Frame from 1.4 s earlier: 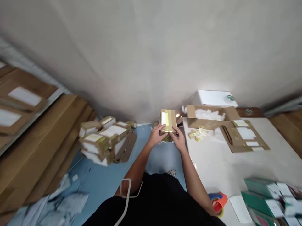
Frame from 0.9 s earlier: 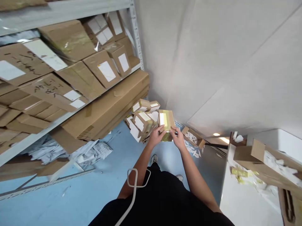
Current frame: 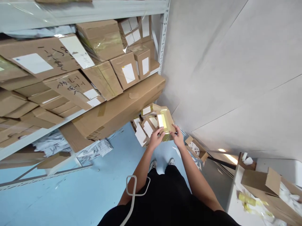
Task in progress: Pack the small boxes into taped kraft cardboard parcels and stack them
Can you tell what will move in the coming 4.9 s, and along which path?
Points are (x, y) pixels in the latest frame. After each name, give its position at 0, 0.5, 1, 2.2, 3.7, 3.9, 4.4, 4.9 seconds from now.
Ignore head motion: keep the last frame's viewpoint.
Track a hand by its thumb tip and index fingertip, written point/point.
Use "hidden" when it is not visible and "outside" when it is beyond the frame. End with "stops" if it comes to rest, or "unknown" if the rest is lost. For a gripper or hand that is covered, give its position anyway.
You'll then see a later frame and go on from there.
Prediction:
taped kraft cardboard parcel: (165, 122) (180, 122) (169, 117) (169, 118) (171, 117) (171, 117) hidden hidden
left hand: (164, 132)/(164, 127) (183, 129)/(181, 126) (173, 123)/(170, 121) (172, 127)/(170, 123) (191, 124)/(192, 120) (217, 138)/(219, 134) (281, 210)/(288, 210) outside
right hand: (171, 131)/(172, 124) (187, 128)/(187, 123) (174, 123)/(173, 118) (173, 123)/(171, 120) (197, 133)/(198, 127) (220, 150)/(223, 144) (275, 225)/(277, 221) outside

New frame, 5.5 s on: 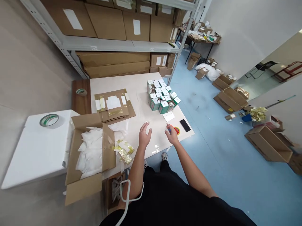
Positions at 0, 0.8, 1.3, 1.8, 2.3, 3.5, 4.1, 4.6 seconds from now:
orange and blue tape dispenser: (175, 131) (172, 129) (173, 130) (173, 129) (169, 127) (159, 122) (153, 118) (119, 130)
left hand: (150, 129)/(149, 123) (159, 127)/(157, 123) (167, 125)/(165, 121) (167, 123)/(166, 120) (158, 129)/(156, 126) (150, 110)/(151, 112) (145, 122)/(132, 109) (91, 143)/(79, 136)
right hand: (165, 131)/(166, 124) (177, 127)/(178, 124) (182, 129)/(182, 128) (171, 132)/(171, 131) (169, 129)/(169, 128) (162, 126)/(159, 123) (154, 122)/(153, 119) (122, 137)/(122, 133)

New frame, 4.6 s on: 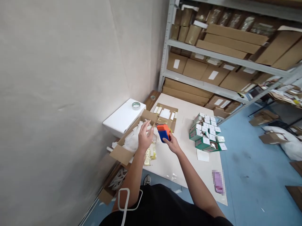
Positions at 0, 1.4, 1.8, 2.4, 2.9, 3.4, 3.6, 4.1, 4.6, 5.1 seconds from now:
orange and blue tape dispenser: (164, 132) (122, 119) stops
small green and white box: (204, 143) (204, 143) (204, 143) (204, 143) (202, 140) (197, 138) (197, 139) (192, 139) (178, 147) (177, 151)
right hand: (164, 138)/(164, 136) (153, 124)/(154, 119) (185, 134)/(187, 128) (207, 146)/(209, 141) (212, 147)/(213, 142) (202, 145)/(201, 139) (202, 145)/(201, 139) (195, 143)/(194, 138) (181, 151)/(181, 145) (180, 158)/(182, 149)

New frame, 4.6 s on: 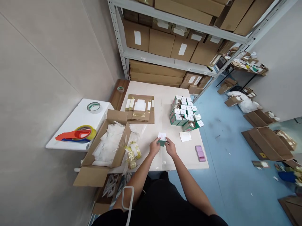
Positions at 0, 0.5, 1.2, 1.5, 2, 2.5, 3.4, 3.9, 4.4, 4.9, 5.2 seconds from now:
small green and white box: (162, 139) (163, 143) (163, 144) (164, 145) (162, 145) (161, 144) (161, 145) (159, 142) (155, 140) (158, 142) (162, 145)
pink tumbler with steel rim: hidden hidden hidden hidden hidden hidden (160, 146) (158, 142) (154, 139) (162, 129) (166, 126)
left hand: (159, 143)/(161, 137) (165, 148)/(161, 139) (163, 148)/(162, 139) (163, 140)/(160, 137) (159, 139)/(158, 136) (158, 142)/(160, 139) (158, 154)/(158, 139) unknown
right hand: (165, 143)/(164, 137) (166, 149)/(167, 139) (165, 154)/(164, 143) (165, 154)/(164, 143) (164, 154)/(162, 143) (161, 148)/(162, 144) (166, 145)/(164, 142) (158, 144)/(159, 142) (154, 142)/(156, 137) (164, 125)/(164, 119) (168, 122)/(171, 111)

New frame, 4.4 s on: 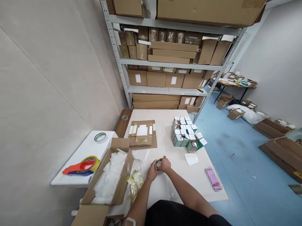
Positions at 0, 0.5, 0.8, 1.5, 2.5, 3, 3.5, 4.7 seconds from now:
small green and white box: (159, 166) (162, 167) (164, 169) (164, 169) (164, 169) (164, 169) (164, 169) (162, 167)
pink tumbler with steel rim: (159, 164) (164, 152) (166, 148) (157, 153) (160, 149) (161, 146) (163, 147) (161, 161)
left hand: (161, 171)/(159, 160) (162, 173)/(159, 160) (156, 162)/(150, 148) (160, 147)/(147, 133) (163, 144)/(148, 131) (163, 142)/(148, 131) (164, 143)/(155, 130) (163, 166)/(163, 157)
right hand: (159, 169)/(160, 163) (165, 147)/(165, 141) (166, 143)/(169, 133) (160, 156)/(158, 142) (159, 158)/(163, 140) (161, 158)/(167, 139) (162, 159)/(167, 140) (166, 170)/(163, 164)

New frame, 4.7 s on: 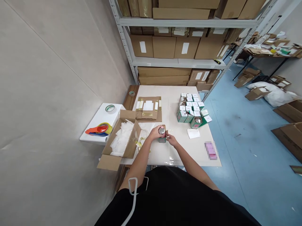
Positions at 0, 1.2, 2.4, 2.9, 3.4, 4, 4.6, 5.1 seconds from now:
orange and blue tape dispenser: (100, 130) (100, 130) (100, 130) (100, 130) (100, 130) (100, 130) (106, 129) (156, 130)
small green and white box: (162, 136) (162, 135) (163, 136) (162, 134) (159, 132) stops
left hand: (163, 135)/(164, 128) (161, 135)/(160, 130) (161, 143)/(163, 136) (161, 142)/(161, 133) (154, 135)/(155, 126) (103, 138)/(98, 131) (86, 150)/(81, 145) (130, 130)/(130, 126)
right hand: (166, 139)/(164, 135) (165, 144)/(163, 135) (169, 145)/(165, 137) (167, 143)/(164, 134) (161, 137)/(161, 129) (113, 136)/(110, 133) (107, 136)/(106, 132) (155, 135)/(155, 132)

